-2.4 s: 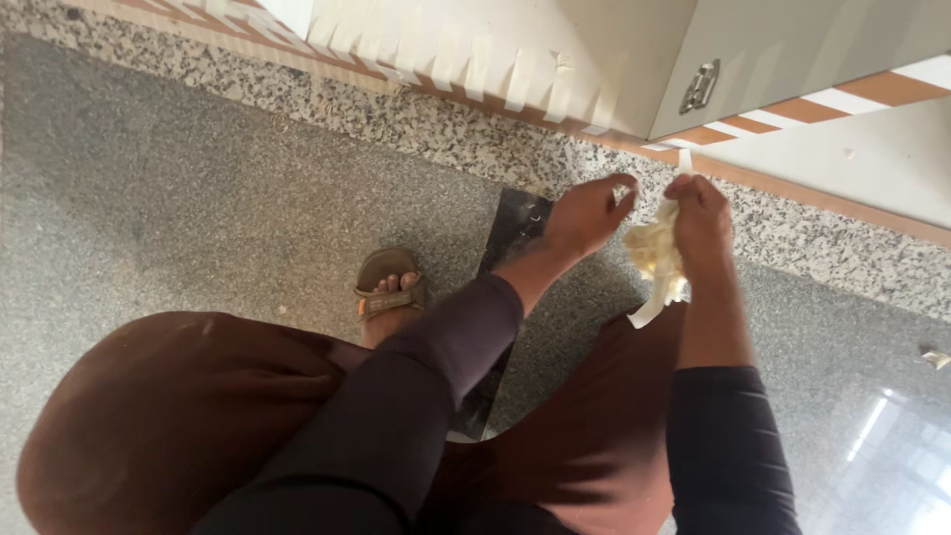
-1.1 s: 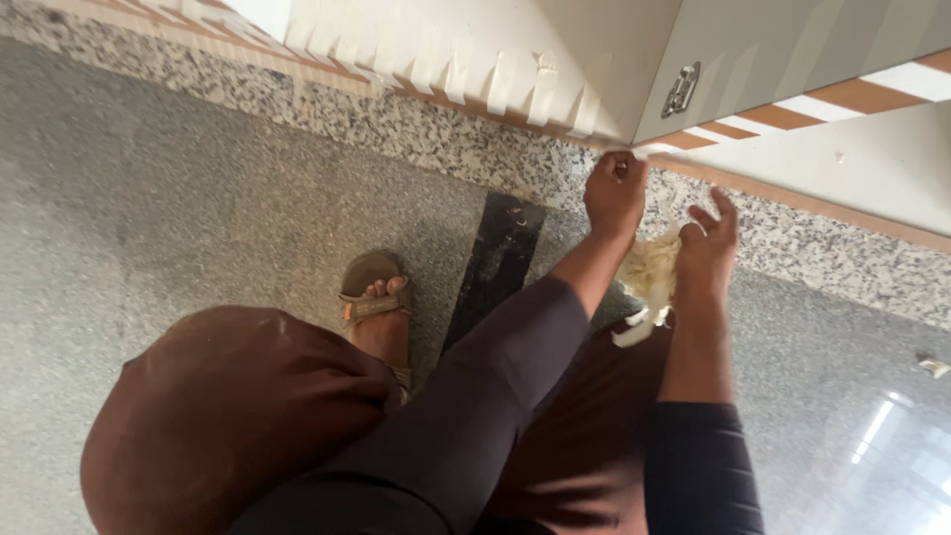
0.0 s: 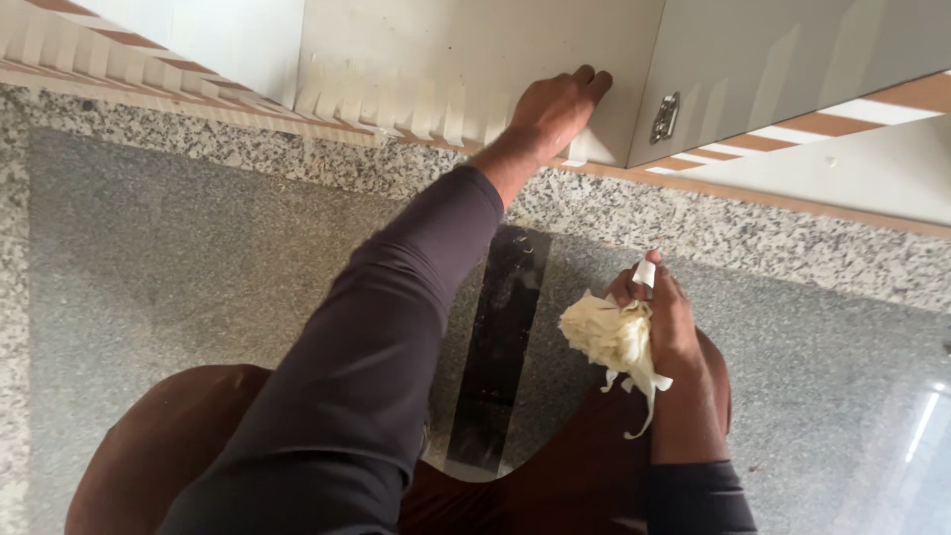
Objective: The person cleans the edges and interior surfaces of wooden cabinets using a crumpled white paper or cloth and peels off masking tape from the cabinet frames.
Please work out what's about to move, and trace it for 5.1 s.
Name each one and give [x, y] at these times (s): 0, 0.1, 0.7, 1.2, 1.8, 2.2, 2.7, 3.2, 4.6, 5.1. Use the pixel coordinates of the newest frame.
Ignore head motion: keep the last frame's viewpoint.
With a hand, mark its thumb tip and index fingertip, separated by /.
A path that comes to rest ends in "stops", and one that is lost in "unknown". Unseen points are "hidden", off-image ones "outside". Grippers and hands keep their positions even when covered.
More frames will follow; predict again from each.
crumpled ball of masking tape: [609, 333] [614, 334] [629, 407] [559, 249] [558, 284] [552, 289] [543, 254] [545, 249] [511, 238] [517, 286]
left hand: [580, 101]/[594, 82] [576, 101]/[591, 83] [589, 125]/[585, 111] [559, 202]/[553, 202] [551, 109]/[541, 101] [543, 116]/[536, 113] [546, 141]/[540, 136] [554, 198]/[552, 204] [509, 197]/[500, 198] [476, 101]/[482, 96]
right hand: [661, 259]/[633, 291] [656, 269]/[629, 294] [607, 386]/[613, 377] [573, 198]/[553, 208] [575, 255]/[557, 240] [574, 244]/[572, 228] [578, 198]/[537, 221] [566, 183]/[537, 203] [533, 190]/[512, 196] [528, 235]/[514, 237]

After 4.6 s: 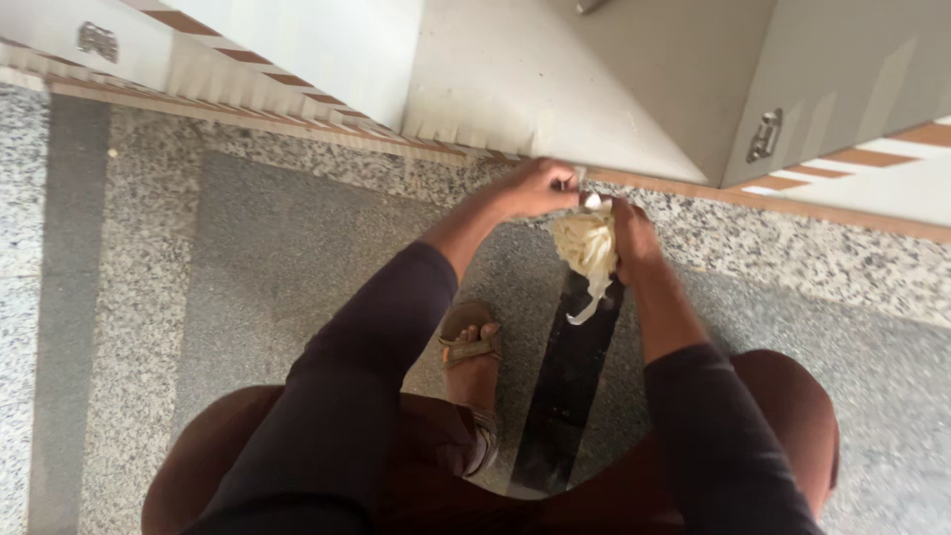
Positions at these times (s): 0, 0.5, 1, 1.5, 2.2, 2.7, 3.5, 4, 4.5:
crumpled ball of masking tape: [585, 242] [588, 290] [585, 291] [560, 255] [589, 304] [608, 350] [562, 267] [613, 329] [580, 302]
left hand: [582, 202]/[574, 203] [553, 108]/[559, 103] [551, 115]/[555, 113] [550, 201]/[541, 201] [550, 144]/[551, 145] [544, 144]/[541, 146] [531, 201]/[535, 197] [532, 119]/[537, 116] [537, 126]/[543, 108]
right hand: [609, 194]/[589, 200] [602, 240]/[590, 241] [606, 234]/[582, 238] [582, 189]/[556, 201] [602, 257]/[590, 269] [613, 297]/[606, 281] [563, 212]/[551, 217] [634, 272]/[612, 283] [587, 242]/[565, 247]

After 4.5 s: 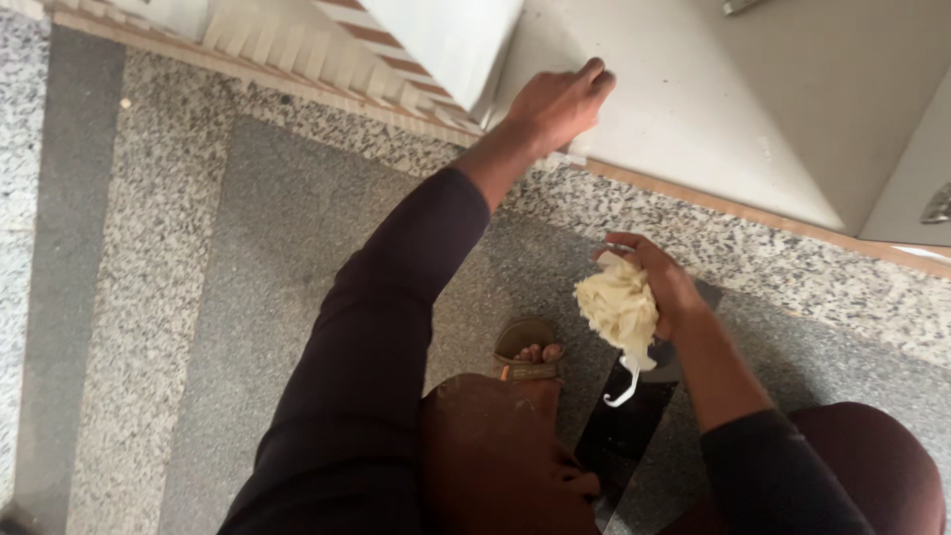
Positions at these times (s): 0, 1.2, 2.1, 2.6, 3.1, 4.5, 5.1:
crumpled ball of masking tape: [618, 305] [588, 282] [600, 321] [608, 327] [611, 315] [555, 266] [487, 313]
left hand: [586, 104]/[595, 84] [561, 84]/[564, 84] [556, 88]/[561, 86] [556, 91]/[554, 85] [553, 138]/[549, 137] [535, 223]/[523, 198] [471, 271]/[464, 255]
right hand: [633, 243]/[606, 244] [580, 220]/[571, 237] [607, 270]/[584, 267] [611, 274]/[590, 271] [618, 254]/[608, 234] [572, 214]/[561, 203] [527, 106]/[523, 104]

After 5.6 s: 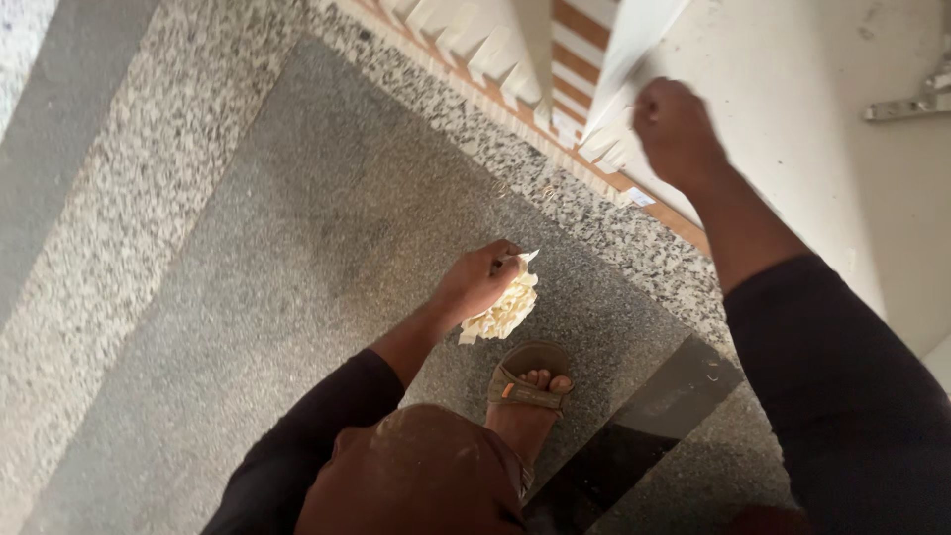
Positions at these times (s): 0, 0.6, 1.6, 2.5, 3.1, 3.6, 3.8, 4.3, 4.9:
crumpled ball of masking tape: [504, 305] [495, 305] [513, 301] [524, 311] [531, 314] [525, 310] [537, 302] [560, 299] [617, 333]
long strip of masking tape: [468, 92] [468, 92] [468, 92] [468, 92] [468, 92] [468, 92] [468, 92] [468, 92] [496, 116]
left hand: [516, 262]/[516, 254] [514, 268]/[505, 265] [538, 267]/[530, 261] [543, 268]/[532, 265] [545, 270]/[534, 269] [558, 278]/[539, 268] [557, 260]/[553, 256] [565, 212]/[557, 224] [596, 167]/[606, 166]
right hand: [639, 105]/[644, 106] [610, 106]/[618, 106] [584, 245]/[586, 237] [644, 101]/[636, 96] [623, 120]/[625, 127] [583, 238]/[586, 245] [571, 286]/[568, 283] [586, 246]/[583, 250] [639, 297]/[648, 281]

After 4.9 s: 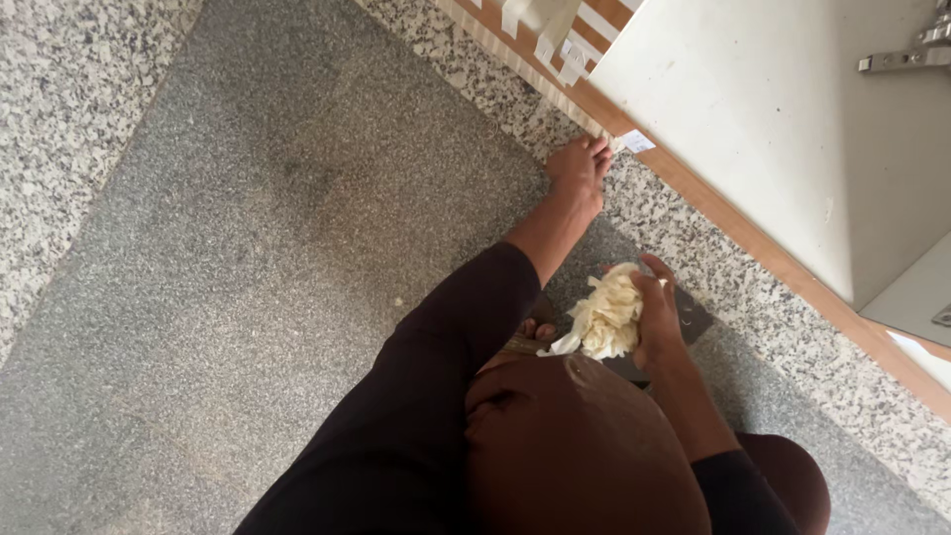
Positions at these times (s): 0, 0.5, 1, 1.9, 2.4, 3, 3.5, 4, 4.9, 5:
crumpled ball of masking tape: [609, 314] [604, 323] [602, 319] [641, 358] [635, 367] [535, 218] [189, 156] [255, 208] [284, 121] [48, 171]
long strip of masking tape: [528, 71] [513, 60] [505, 50] outside outside [25, 284] outside [204, 18] [396, 95] [203, 119]
left hand: [583, 142]/[593, 141] [614, 130]/[611, 136] [606, 136]/[608, 145] [646, 57]/[642, 79] outside/[896, 329] [156, 324]/[127, 321] [249, 217]/[126, 160] [290, 204]/[263, 163] [376, 111]/[366, 87] [293, 140]/[274, 110]
right hand: [636, 278]/[640, 262] [625, 283]/[605, 276] [628, 277]/[596, 276] [676, 314]/[645, 313] [666, 334]/[627, 327] [601, 155]/[565, 151] [209, 107]/[216, 77] [602, 210]/[579, 198] [599, 313]/[590, 308] [602, 315]/[594, 310]

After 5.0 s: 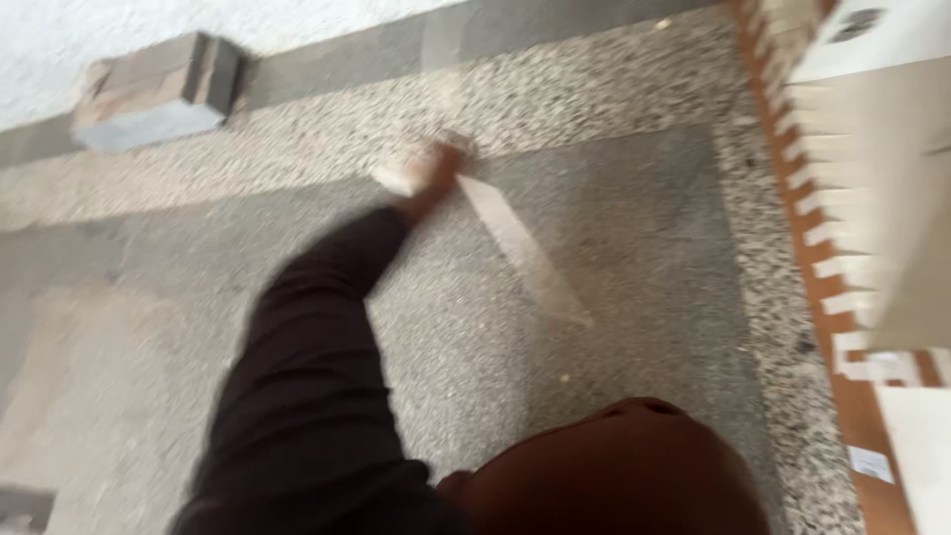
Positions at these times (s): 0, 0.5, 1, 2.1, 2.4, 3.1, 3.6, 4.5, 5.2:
left hand: [521, 240]/[524, 220] [536, 238]/[543, 220] unknown
right hand: [677, 489]/[668, 484] [893, 530]/[891, 515] unknown

